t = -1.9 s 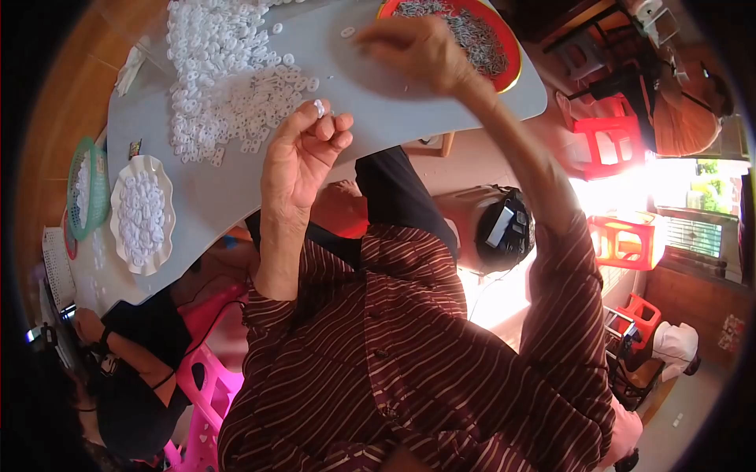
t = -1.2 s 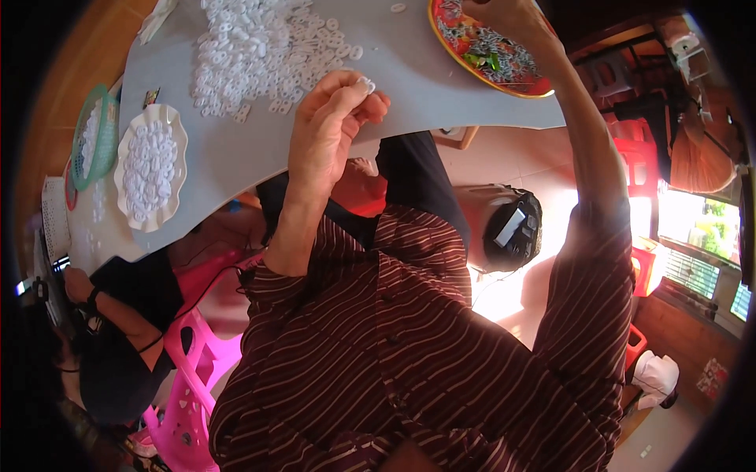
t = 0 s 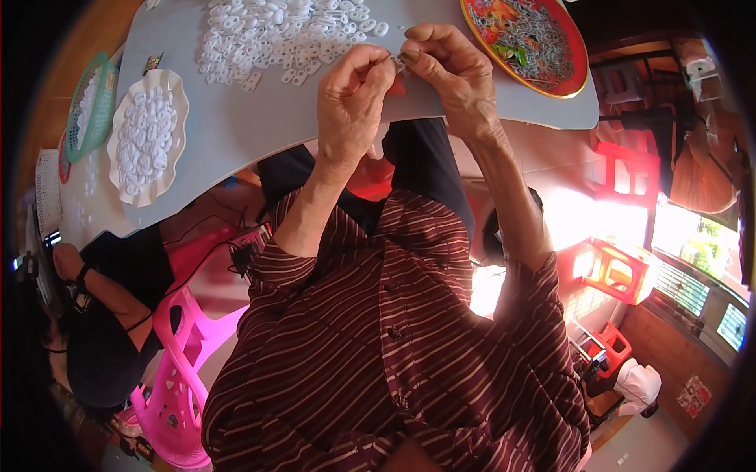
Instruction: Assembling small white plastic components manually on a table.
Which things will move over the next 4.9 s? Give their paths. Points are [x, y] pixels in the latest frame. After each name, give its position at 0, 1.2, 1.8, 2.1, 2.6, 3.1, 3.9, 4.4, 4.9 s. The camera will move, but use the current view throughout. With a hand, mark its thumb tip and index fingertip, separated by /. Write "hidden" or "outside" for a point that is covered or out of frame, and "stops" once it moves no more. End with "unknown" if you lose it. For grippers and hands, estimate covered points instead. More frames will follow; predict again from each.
small white perforated plastic plate: [398, 64] [399, 67] [402, 71] [403, 66] [408, 60] [407, 53] [426, 50] [419, 52] [419, 56]
left hand: [392, 62]/[394, 64] [399, 73]/[397, 73] [394, 71]/[396, 74] [395, 68]/[397, 66] [341, 11]/outside [384, 26]/[374, 23] [408, 53]/[409, 62] [398, 36]/[411, 39] [399, 54]/[389, 61]
right hand: [411, 54]/[410, 35] [403, 56]/[403, 67] [409, 52]/[405, 64] [405, 52]/[403, 61] [413, 52]/[405, 51] [410, 55]/[400, 44] [436, 45]/[425, 38] [427, 50]/[424, 39] [430, 52]/[426, 42]

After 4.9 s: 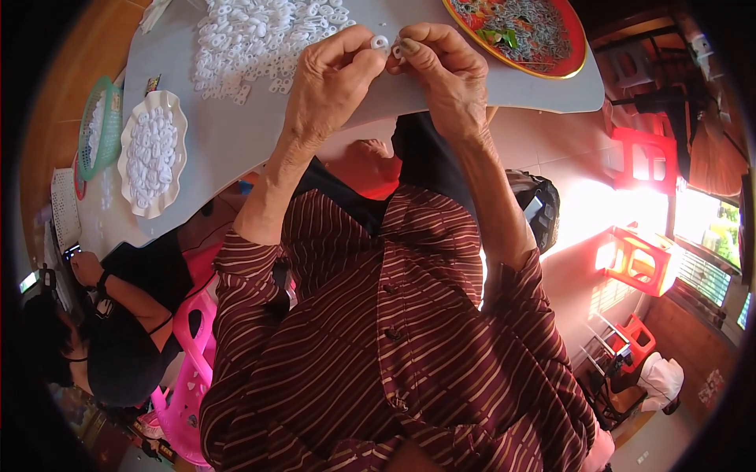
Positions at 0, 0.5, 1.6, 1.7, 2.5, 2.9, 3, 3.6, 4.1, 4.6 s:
small white perforated plastic plate: [398, 51] [384, 60] [406, 44] [404, 45] [406, 43] [407, 38] [407, 37] [386, 52] stops
white oval plastic cap: [379, 42] [378, 84] hidden hidden hidden hidden hidden hidden hidden hidden
white oval plastic cap: hidden hidden hidden hidden [376, 17] [389, 28] [378, 32] [384, 27] [391, 41] [383, 49]
left hand: [377, 51]/[368, 60] [373, 61]/[365, 74] [330, 30]/[336, 21] [333, 28]/[339, 19] [371, 20]/[377, 15] [374, 31]/[379, 22] [372, 34]/[378, 28] [370, 30]/[378, 42] [378, 43]/[372, 50] [367, 47]/[358, 56]
right hand: [408, 45]/[404, 36] [391, 57]/[388, 49] [416, 40]/[410, 28] [414, 41]/[409, 30] [417, 44]/[412, 31] [417, 39]/[414, 26] [418, 38]/[415, 25] [395, 51]/[401, 30] [395, 50]/[397, 29] [378, 67]/[384, 38]

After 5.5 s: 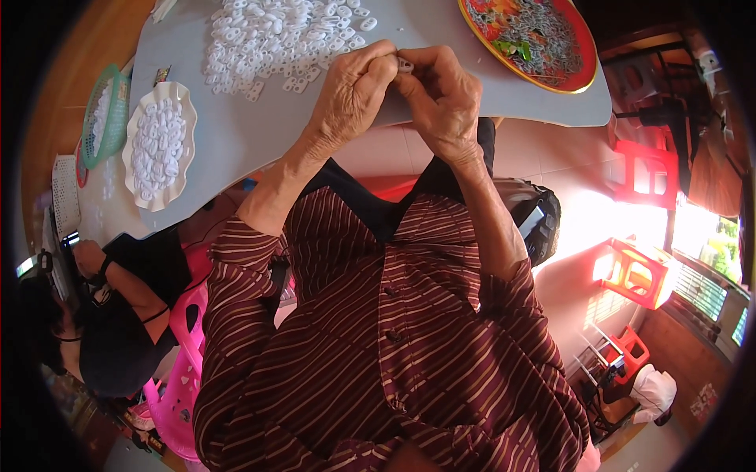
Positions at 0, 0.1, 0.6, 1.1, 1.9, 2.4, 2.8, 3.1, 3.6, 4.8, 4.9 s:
small white perforated plastic plate: hidden hidden hidden hidden hidden hidden [357, 4] [346, 32] [355, 42] hidden hidden
left hand: [390, 55]/[383, 64] [392, 56]/[385, 66] [393, 58]/[389, 66] [392, 58]/[392, 63] [358, 54]/[369, 61] [368, 59]/[376, 67] [363, 55]/[371, 62] [352, 39]/[357, 45] [351, 49]/[360, 54] [359, 53]/[363, 56] [359, 52]/[363, 56]
right hand: [395, 76]/[408, 60] [397, 78]/[410, 62] [397, 76]/[409, 61] [410, 60]/[405, 54] [375, 6]/outside [361, 5]/outside [360, 3]/[362, 3] [360, 19]/[352, 29] [377, 35]/[376, 30] [496, 7]/[505, 7] [497, 9]/[506, 10]

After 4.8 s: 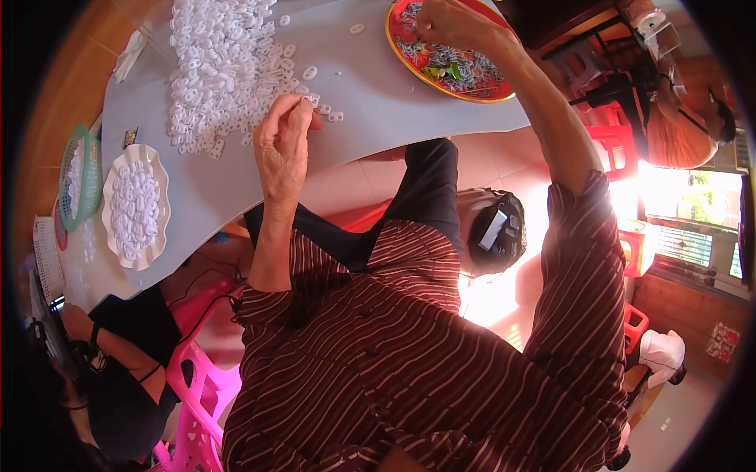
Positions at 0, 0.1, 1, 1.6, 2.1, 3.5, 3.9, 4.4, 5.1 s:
small white perforated plastic plate: hidden hidden [325, 104] [328, 108] [331, 105] [330, 87] [326, 85] [337, 80] [326, 87]
white oval plastic cap: hidden hidden hidden hidden hidden hidden [338, 53] [325, 63] [329, 76]
left hand: [306, 101]/[310, 104] [306, 101]/[310, 104] [318, 104]/[322, 108] [323, 108]/[324, 115] [327, 108]/[329, 114] [306, 72]/[313, 57] [328, 50]/[332, 55] [316, 65]/[322, 80] [317, 76]/[315, 86]
right hand: [428, 32]/[436, 30] [429, 33]/[438, 32] [333, 85]/[327, 78] [334, 93]/[329, 85] [328, 93]/[331, 100] [336, 81]/[332, 86] [336, 81]/[327, 82] [341, 81]/[339, 70] [332, 94]/[335, 67]

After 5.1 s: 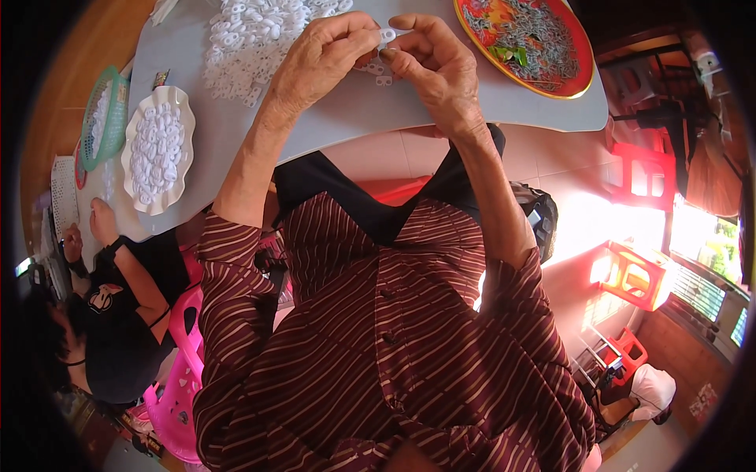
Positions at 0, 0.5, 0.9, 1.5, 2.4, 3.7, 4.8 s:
white oval plastic cap: [387, 35] [384, 42] [385, 46] [385, 46] [388, 57] hidden hidden
flat white oval plastic piece: hidden hidden hidden hidden hidden [405, 8] [364, 21]
left hand: [375, 34]/[370, 45] [374, 47]/[367, 50] [369, 42]/[363, 50] [371, 41]/[365, 50] [377, 49]/[369, 58] [354, 43]/[366, 58] [358, 32]/[368, 28]
right hand: [389, 55]/[396, 27] [387, 55]/[388, 33] [376, 68]/[382, 36] [378, 66]/[383, 35] [382, 67]/[391, 55] [410, 3]/outside [379, 22]/[366, 12]

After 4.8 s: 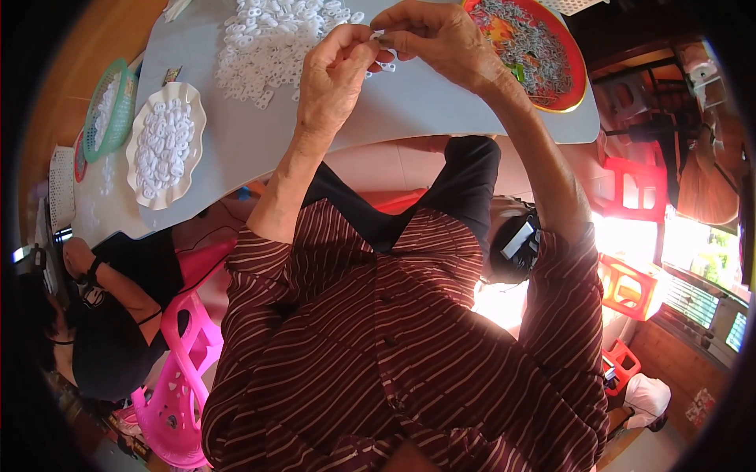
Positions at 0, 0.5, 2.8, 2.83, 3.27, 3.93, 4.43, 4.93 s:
flat white oval plastic piece: [378, 34] [371, 40] [415, 90] stops
left hand: [371, 44]/[380, 41] [364, 45]/[371, 50] [366, 105]/[367, 92] [366, 105]/[368, 92] [366, 103]/[368, 93] [367, 105]/[365, 94] [364, 103]/[361, 93] [360, 99]/[357, 89]
right hand: [391, 36]/[378, 26] [385, 43]/[374, 34] [425, 5]/[424, 10] [417, 6]/[415, 12] [497, 8]/outside [381, 29]/[370, 19] [381, 33]/[371, 27] [378, 44]/[371, 40]

